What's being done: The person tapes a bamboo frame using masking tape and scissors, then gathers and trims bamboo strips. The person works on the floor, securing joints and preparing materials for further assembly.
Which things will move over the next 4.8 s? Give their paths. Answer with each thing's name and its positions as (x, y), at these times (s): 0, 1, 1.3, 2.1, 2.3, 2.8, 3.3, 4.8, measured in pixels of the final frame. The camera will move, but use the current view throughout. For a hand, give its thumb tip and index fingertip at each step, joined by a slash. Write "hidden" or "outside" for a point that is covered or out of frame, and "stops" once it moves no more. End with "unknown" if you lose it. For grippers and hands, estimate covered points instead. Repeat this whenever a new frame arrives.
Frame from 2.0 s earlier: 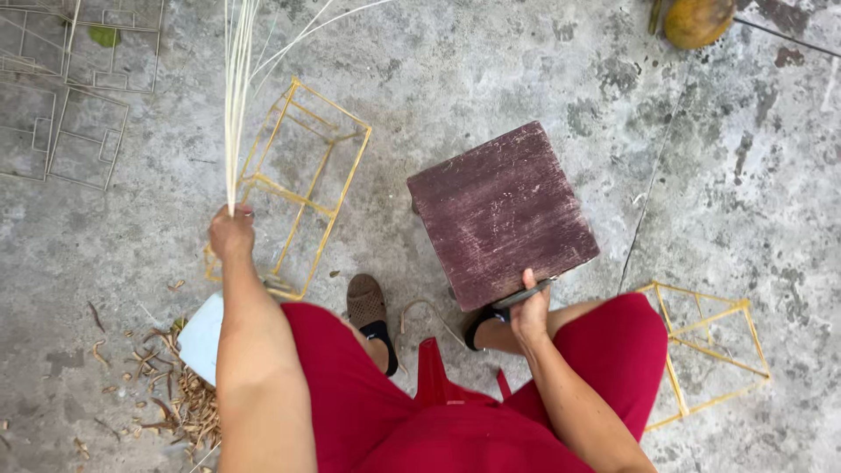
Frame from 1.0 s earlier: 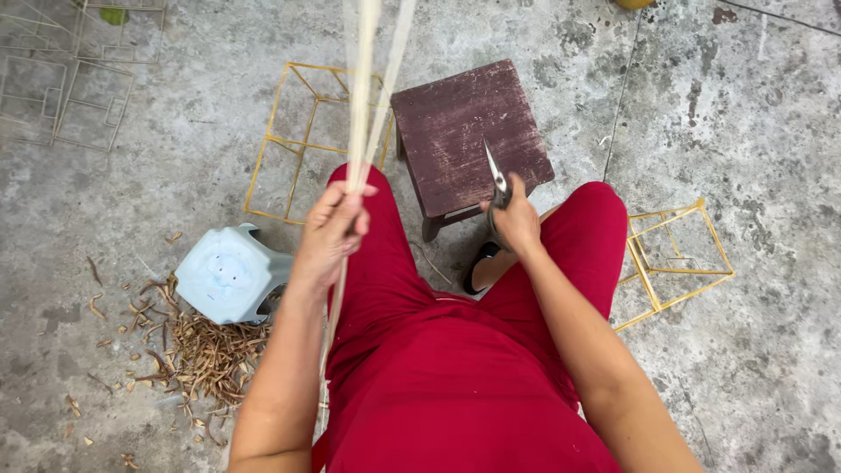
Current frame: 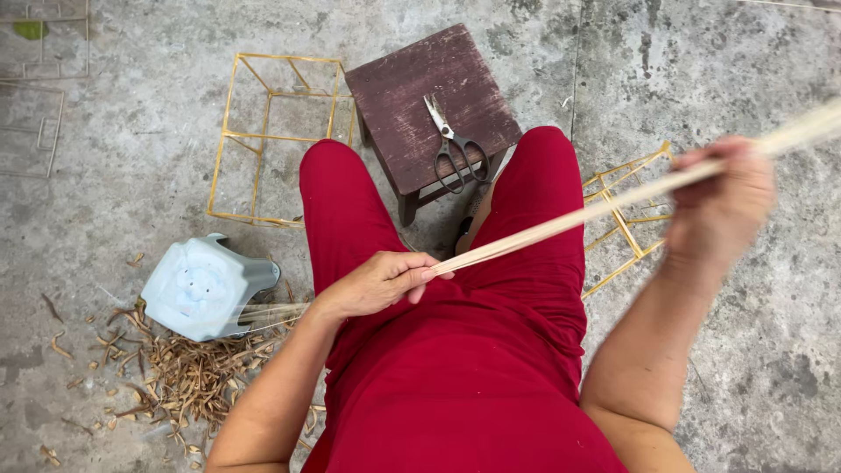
bundle of thin bamboo strips: (565, 223) (491, 209) (445, 208) (445, 212) (465, 214) (464, 219) (467, 214) (462, 226)
left hand: (437, 267)/(453, 271) (454, 191)/(465, 163) (448, 195)/(468, 184) (452, 201)/(469, 177) (468, 221)/(470, 182) (440, 211)/(442, 204) (437, 209)/(441, 203) (415, 200)/(415, 187)
right hand: (744, 150)/(713, 160) (628, 220)/(609, 226) (560, 255)/(535, 261) (507, 247)/(498, 246) (511, 243)/(502, 242) (512, 243)/(503, 239) (518, 237)/(509, 235) (512, 248)/(503, 246)

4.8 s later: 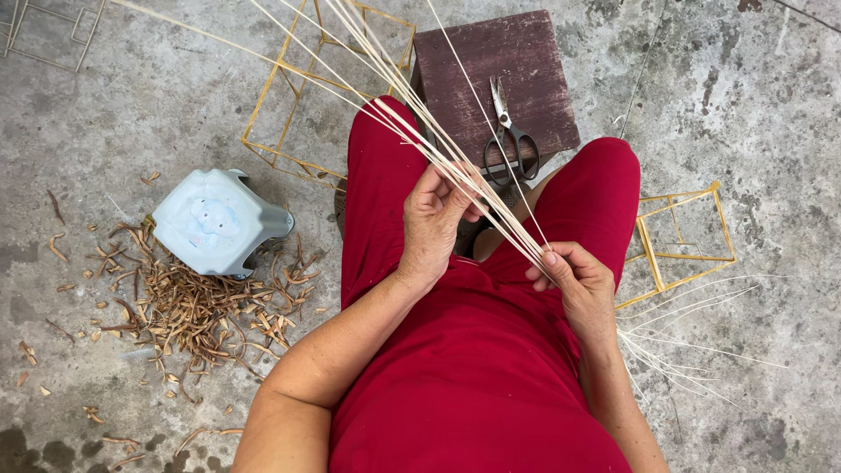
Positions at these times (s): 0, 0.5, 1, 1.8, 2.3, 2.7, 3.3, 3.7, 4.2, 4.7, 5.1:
bundle of thin bamboo strips: (506, 219) (506, 216) (515, 209) (494, 211) (493, 208) (484, 204) (472, 211) (474, 219) (518, 214) (507, 240) (526, 276)
left hand: (470, 182)/(471, 168) (468, 185)/(473, 178) (443, 169)/(453, 164) (412, 150)/(429, 134) (407, 148)/(422, 137) (363, 133)/(377, 125) (258, 115)/(276, 111) (236, 115)/(257, 109) (448, 232)/(462, 194) (464, 176)/(486, 190) (527, 237)/(544, 252)
right hand: (549, 254)/(539, 249) (548, 255)/(543, 248) (561, 253)/(558, 250) (560, 262)/(555, 260) (563, 262)/(557, 261) (566, 271)/(561, 262) (600, 293)/(595, 283) (617, 308)/(612, 299) (620, 301)/(612, 293) (622, 339)/(613, 333) (560, 214)/(552, 190)

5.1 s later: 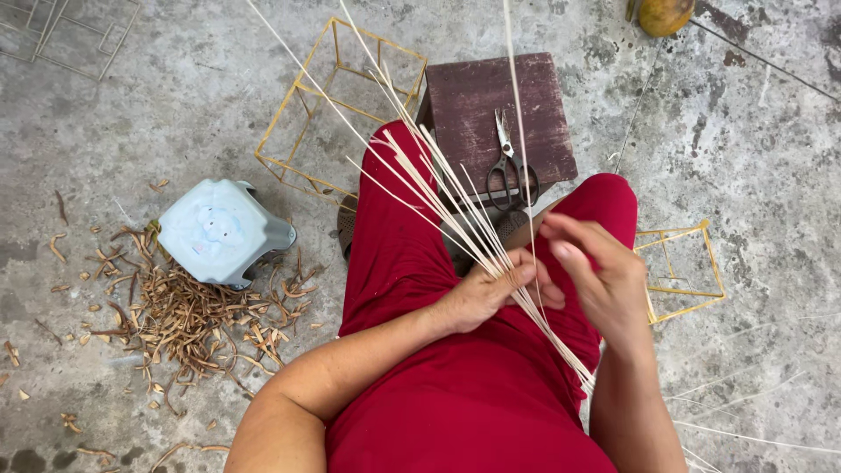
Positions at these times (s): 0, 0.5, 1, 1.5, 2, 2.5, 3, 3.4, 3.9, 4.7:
bundle of thin bamboo strips: (526, 302) (515, 284) (522, 298) (524, 295) (524, 287) (525, 287) (526, 298) (529, 310) (529, 314) (527, 299)
left hand: (527, 265)/(543, 280) (503, 237)/(538, 217) (530, 270)/(561, 285) (549, 309)/(581, 315) (551, 307)/(591, 304) (552, 306)/(585, 302) (539, 284)/(561, 292) (542, 291)/(565, 293) (537, 291)/(555, 308) (546, 300)/(579, 297)
right hand: (560, 245)/(553, 222) (587, 315)/(582, 306) (581, 286)/(573, 266) (529, 231)/(519, 217) (539, 206)/(528, 202) (523, 225)/(517, 218) (524, 249)/(518, 247) (543, 238)/(535, 228) (541, 246)/(538, 247) (527, 212)/(518, 188)

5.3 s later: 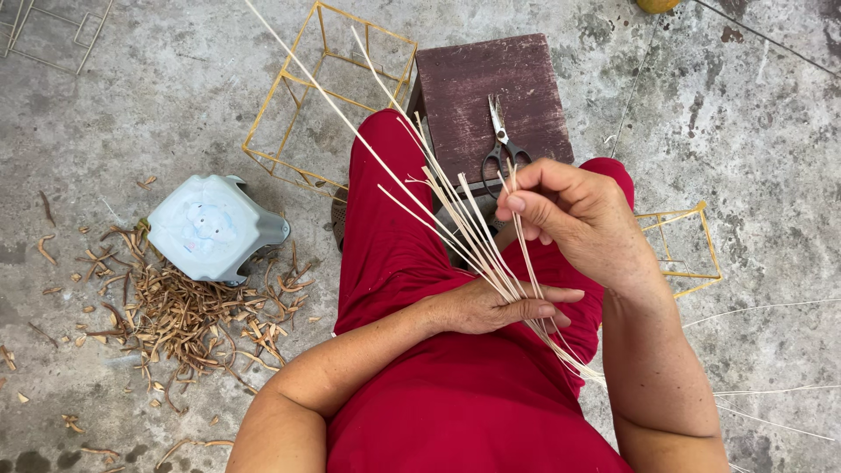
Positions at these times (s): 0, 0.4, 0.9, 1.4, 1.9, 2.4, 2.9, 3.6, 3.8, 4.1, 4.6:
left hand: (547, 308)/(581, 297) (547, 312)/(583, 296) (544, 307)/(576, 289) (543, 300)/(564, 285) (546, 296)/(561, 300) (544, 297)/(561, 282) (535, 275)/(556, 274) (550, 298)/(574, 289) (550, 302)/(573, 291) (547, 298)/(574, 277) (548, 303)/(559, 292)
right hand: (511, 198)/(503, 198) (493, 211)/(477, 195) (512, 206)/(501, 194) (499, 224)/(494, 210) (485, 216)/(489, 195) (494, 212)/(493, 208) (517, 236)/(511, 230) (491, 176)/(484, 160) (489, 178)/(489, 168) (509, 183)/(501, 175) (489, 232)/(484, 218)

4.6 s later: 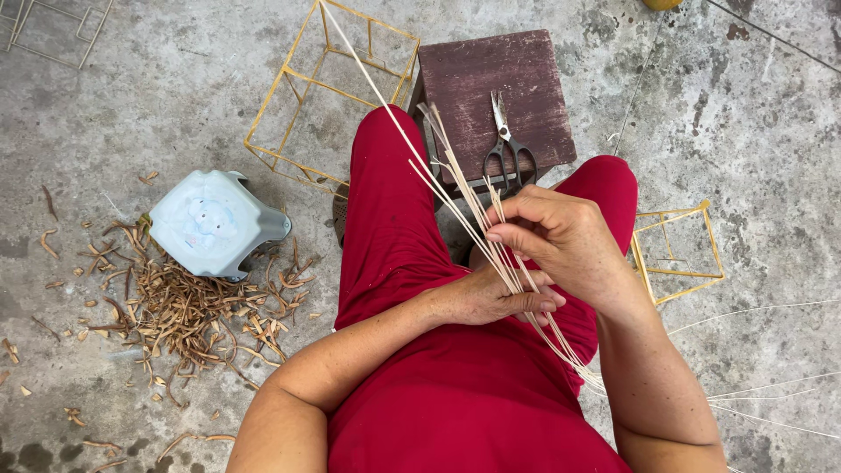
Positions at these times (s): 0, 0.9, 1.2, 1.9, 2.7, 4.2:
left hand: (550, 303)/(562, 292) (549, 302)/(567, 272) (555, 303)/(574, 276) (554, 310)/(574, 282) (554, 300)/(571, 279) (550, 283)/(574, 271)
right hand: (493, 231)/(488, 216) (524, 178)/(514, 169) (496, 164)/(488, 141) (513, 150)/(508, 152) (496, 206)/(488, 191) (509, 192)/(502, 186)

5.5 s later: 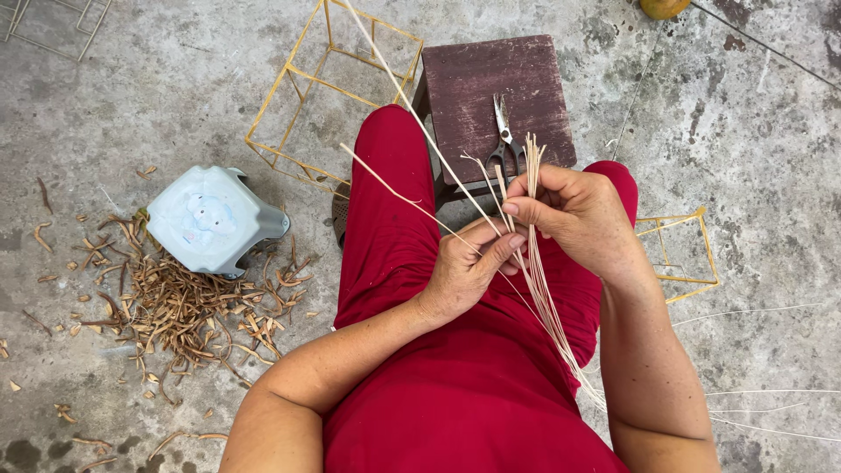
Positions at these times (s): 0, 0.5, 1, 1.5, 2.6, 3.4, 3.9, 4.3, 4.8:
bundle of thin bamboo strips: (539, 282) (542, 283) (542, 283) (559, 277) (538, 276) (539, 276) (536, 277) (536, 278) (533, 288)
left hand: (516, 240)/(525, 239) (512, 234)/(522, 234) (518, 242)/(530, 243) (528, 259)/(545, 259) (540, 307)/(541, 319) (541, 304)/(538, 317) (539, 303)/(544, 310) (526, 281)/(553, 271) (526, 279)/(555, 267)
right hand: (511, 203)/(507, 199) (506, 209)/(502, 202) (511, 201)/(508, 196) (555, 158)/(545, 148) (523, 166)/(498, 162) (518, 166)/(498, 144) (501, 187)/(493, 185) (526, 183)/(514, 188) (518, 207)/(506, 209)

